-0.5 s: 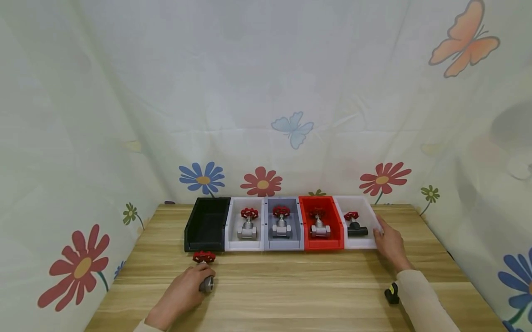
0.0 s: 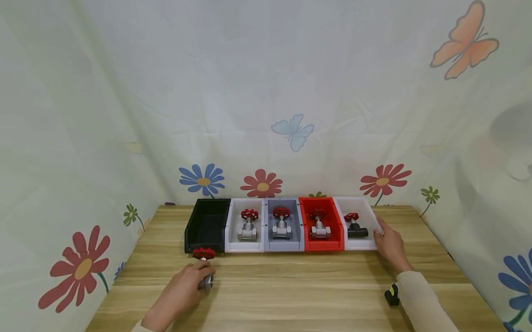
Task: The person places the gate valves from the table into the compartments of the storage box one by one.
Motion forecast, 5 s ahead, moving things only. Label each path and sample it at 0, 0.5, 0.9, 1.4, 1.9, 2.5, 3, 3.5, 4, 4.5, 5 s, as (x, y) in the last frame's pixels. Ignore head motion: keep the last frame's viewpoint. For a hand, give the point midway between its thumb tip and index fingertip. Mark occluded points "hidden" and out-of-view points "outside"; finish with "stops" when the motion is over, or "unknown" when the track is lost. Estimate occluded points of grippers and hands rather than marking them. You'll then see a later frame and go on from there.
silver gate valve with red handwheel: (205, 267) (203, 258) (198, 249) (199, 245) (201, 237) (202, 228) (205, 224) (208, 221) (209, 220) (210, 219) (213, 220)
left hand: (207, 276) (204, 271) (200, 262) (201, 258) (202, 250) (202, 239) (204, 234) (207, 230) (209, 227) stops

